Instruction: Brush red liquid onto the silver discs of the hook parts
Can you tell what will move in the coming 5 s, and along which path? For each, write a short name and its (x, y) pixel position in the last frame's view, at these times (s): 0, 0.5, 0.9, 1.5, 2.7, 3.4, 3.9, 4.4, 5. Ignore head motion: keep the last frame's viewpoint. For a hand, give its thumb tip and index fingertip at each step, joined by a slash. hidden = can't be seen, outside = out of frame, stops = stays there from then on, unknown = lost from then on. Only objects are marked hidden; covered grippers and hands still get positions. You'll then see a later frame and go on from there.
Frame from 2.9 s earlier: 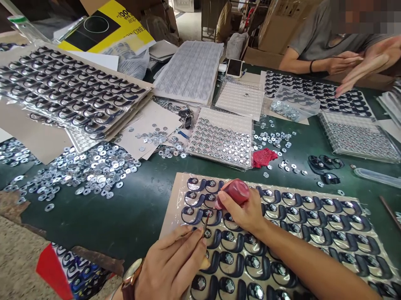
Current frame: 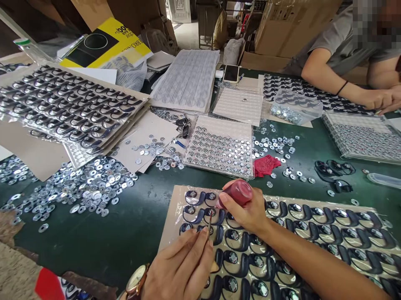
red squeeze bottle: (236, 193) (237, 193) (237, 194) (238, 199) (233, 184) (235, 181) (236, 180) (237, 181) (235, 184)
thin brush: (208, 232) (204, 232) (197, 231) (181, 228) (209, 215) (210, 216) (209, 214) (204, 212) (195, 209)
left hand: (205, 269)/(214, 250) (195, 252)/(208, 240) (191, 243)/(207, 236) (188, 227)/(199, 223) (208, 244)/(215, 228) (209, 242)/(215, 228) (207, 242)/(214, 227) (200, 227)/(210, 217) (193, 218)/(206, 211)
right hand: (221, 196)/(224, 192) (222, 194)/(225, 201) (222, 196)/(225, 201) (220, 205)/(223, 198) (217, 188)/(221, 183) (220, 185)/(224, 180) (220, 184)/(224, 179) (223, 182)/(225, 183) (221, 185)/(223, 185)

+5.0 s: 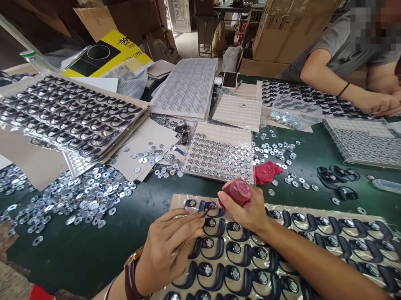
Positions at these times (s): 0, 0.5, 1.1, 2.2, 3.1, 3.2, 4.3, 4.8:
red squeeze bottle: (236, 193) (235, 191) outside outside outside outside outside outside
thin brush: (194, 222) (176, 226) outside outside outside outside outside outside
left hand: (192, 231)/(206, 224) (189, 221)/(200, 220) outside outside outside outside outside outside
right hand: (222, 195)/(224, 195) (219, 199)/(223, 197) outside outside outside outside outside outside

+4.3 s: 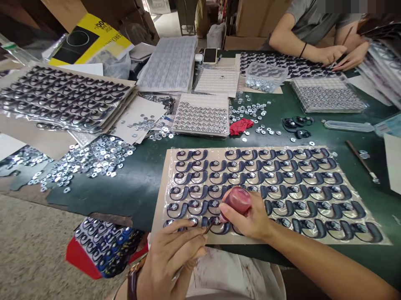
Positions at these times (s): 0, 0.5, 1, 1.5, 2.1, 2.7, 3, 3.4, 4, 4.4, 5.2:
red squeeze bottle: (236, 202) (237, 232) (239, 191) (241, 177) (249, 173) (234, 185) (232, 187) (233, 184) (235, 181) stops
thin brush: (200, 236) (184, 234) (182, 235) (208, 224) (207, 224) (210, 221) (211, 221) (211, 219) (210, 219) (211, 219) (207, 216)
left hand: (195, 249)/(207, 242) (188, 236)/(199, 233) (186, 245)/(197, 236) (203, 243)/(210, 232) (203, 245)/(210, 233) (208, 250)/(214, 234) (209, 251)/(215, 234) (210, 249)/(215, 233) (207, 245)/(214, 231) (205, 244)/(213, 231) (199, 231)/(210, 221)
right hand: (221, 208)/(223, 205) (218, 242)/(221, 217) (237, 201)/(228, 195) (240, 173)/(230, 178) (242, 182)/(238, 175) (221, 194)/(222, 186) (219, 196)/(220, 189) (220, 192)/(222, 185) (221, 188)/(223, 184) (219, 188)/(222, 184) (222, 188)/(226, 192)

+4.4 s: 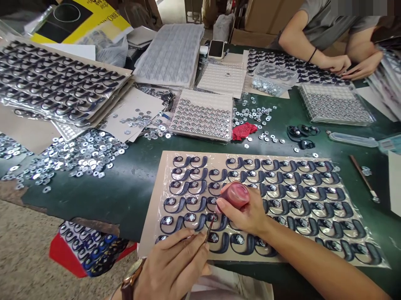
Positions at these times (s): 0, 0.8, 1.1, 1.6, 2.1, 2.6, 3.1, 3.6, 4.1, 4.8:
red squeeze bottle: (235, 196) (238, 196) (237, 198) (236, 211) (302, 172) (246, 171) (232, 180) (233, 181) (234, 179) (237, 179)
thin brush: (207, 236) (204, 234) (198, 233) (183, 229) (190, 226) (188, 225) (207, 214) stops
left hand: (200, 267)/(209, 251) (193, 251)/(207, 241) (193, 247)/(207, 239) (190, 229)/(202, 228) (193, 248)/(208, 243) (182, 251)/(194, 235) (208, 242)/(211, 227) (208, 240)/(212, 227) stops
right hand: (219, 202)/(222, 197) (222, 202)/(226, 206) (221, 203)/(224, 205) (219, 221)/(224, 210) (304, 163)/(282, 170) (235, 174)/(235, 176) (219, 187)/(220, 180) (218, 187)/(220, 182) (221, 182)/(224, 181) (223, 182)/(225, 183)

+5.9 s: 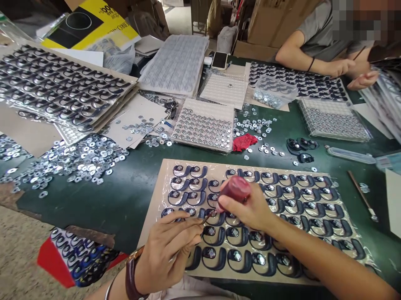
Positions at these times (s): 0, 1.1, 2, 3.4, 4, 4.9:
red squeeze bottle: (234, 191) (234, 181) (238, 179) (235, 184) (237, 163) (234, 165)
thin brush: (195, 226) (212, 211) (212, 210) (189, 204) (209, 193) (213, 192)
left hand: (191, 239)/(205, 233) (212, 238)/(218, 224) (211, 242)/(216, 223) (196, 203)/(206, 202) (206, 210)/(216, 202) (214, 215)/(219, 203)
right hand: (222, 200)/(222, 197) (222, 186)/(223, 180) (225, 181)/(227, 179) (220, 189)/(224, 187) (226, 163)/(228, 164) (222, 167)/(224, 168)

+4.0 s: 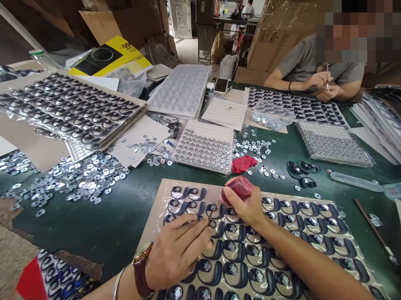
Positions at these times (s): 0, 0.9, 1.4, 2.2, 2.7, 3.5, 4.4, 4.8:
red squeeze bottle: (237, 189) (234, 191) (236, 190) (236, 191) (233, 195) (357, 265) (259, 253) (240, 265)
thin brush: (207, 223) (211, 221) (211, 221) (209, 220) (187, 211) outside outside outside
cardboard sheet of hook parts: (249, 252) (249, 252) (249, 252) (249, 252) (249, 252) (247, 251) (239, 252) (235, 253)
left hand: (203, 243)/(214, 233) (212, 249)/(217, 234) (210, 248)/(217, 233) (202, 236)/(215, 229) (194, 210)/(204, 212) outside unknown
right hand: (225, 189)/(228, 190) (222, 192)/(223, 193) (224, 189)/(226, 191) (225, 190)/(228, 194) (220, 200)/(222, 196) (365, 253)/(358, 251) (269, 246)/(249, 242) (228, 267)/(228, 254)

